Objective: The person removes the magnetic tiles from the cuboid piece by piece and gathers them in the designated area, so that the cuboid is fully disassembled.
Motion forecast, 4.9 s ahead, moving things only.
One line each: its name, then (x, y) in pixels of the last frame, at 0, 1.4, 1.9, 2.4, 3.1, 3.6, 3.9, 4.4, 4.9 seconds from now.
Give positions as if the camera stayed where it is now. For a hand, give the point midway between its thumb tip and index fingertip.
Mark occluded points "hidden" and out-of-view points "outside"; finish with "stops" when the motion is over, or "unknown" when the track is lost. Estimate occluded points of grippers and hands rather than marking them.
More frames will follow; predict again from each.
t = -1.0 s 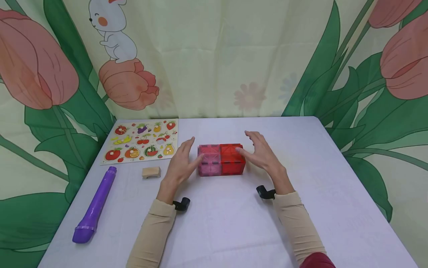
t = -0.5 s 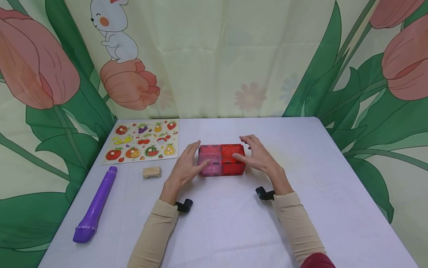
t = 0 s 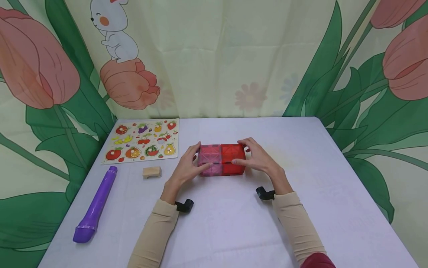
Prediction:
red square magnetic tile: (232, 153) (233, 153) (233, 153) (233, 152) (233, 150) (232, 147) (237, 141) (243, 131) (245, 127)
right hand: (237, 152) (237, 153) (237, 152) (238, 152) (238, 150) (240, 145) (244, 138) (252, 128) (255, 125)

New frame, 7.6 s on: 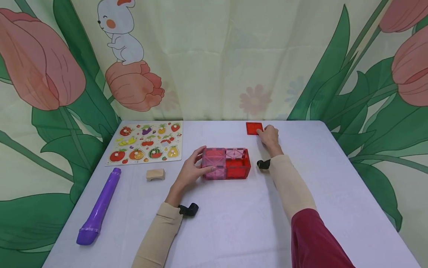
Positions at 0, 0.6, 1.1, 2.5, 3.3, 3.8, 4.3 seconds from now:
right hand: (264, 131) (263, 130) (260, 132) (247, 149) (248, 153) (251, 153) (255, 154)

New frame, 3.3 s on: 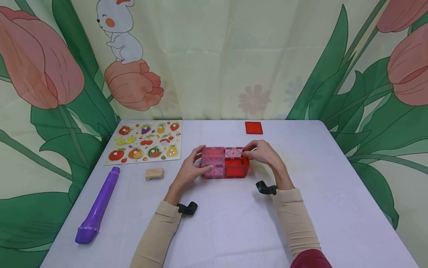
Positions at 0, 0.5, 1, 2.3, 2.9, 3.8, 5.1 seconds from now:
red square magnetic tile: (247, 162) (248, 163) (250, 163) (252, 164) (253, 164) (261, 153) (276, 144)
right hand: (246, 152) (250, 152) (253, 153) (261, 159) (260, 161) (269, 151) (285, 144)

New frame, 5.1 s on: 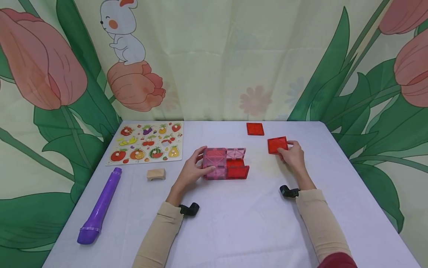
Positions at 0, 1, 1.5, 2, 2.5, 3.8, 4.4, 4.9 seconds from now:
red square magnetic tile: (278, 145) (278, 136) (276, 131) (273, 129) stops
right hand: (287, 145) (286, 138) (284, 134) (281, 132) (281, 131) (279, 129) (272, 131) (264, 137)

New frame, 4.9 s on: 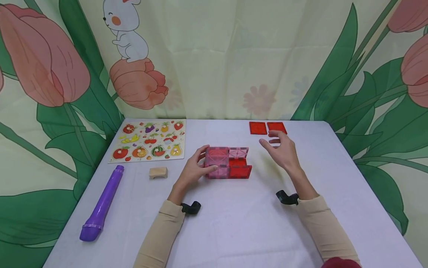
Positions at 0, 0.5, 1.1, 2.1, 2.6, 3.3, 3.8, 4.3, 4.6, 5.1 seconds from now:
red square magnetic tile: (240, 172) (240, 172) (240, 172) (239, 172) (240, 174) (242, 175) (246, 173) (254, 170) (261, 166) (276, 155)
right hand: (267, 136) (257, 146) (248, 161) (249, 174) (249, 178) (252, 180) (256, 177) (264, 173) (270, 168) (284, 158)

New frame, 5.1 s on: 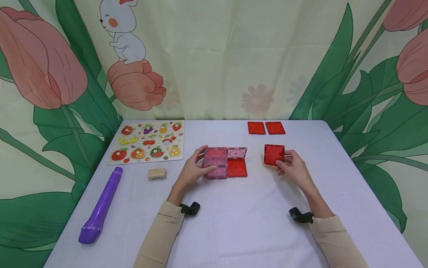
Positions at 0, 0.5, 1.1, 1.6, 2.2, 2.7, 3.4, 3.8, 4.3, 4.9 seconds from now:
red square magnetic tile: (274, 155) (285, 149) (293, 146) (299, 139) (300, 137) (301, 133) (296, 129) stops
right hand: (282, 158) (293, 152) (302, 148) (308, 142) (310, 137) (308, 135) (303, 132) stops

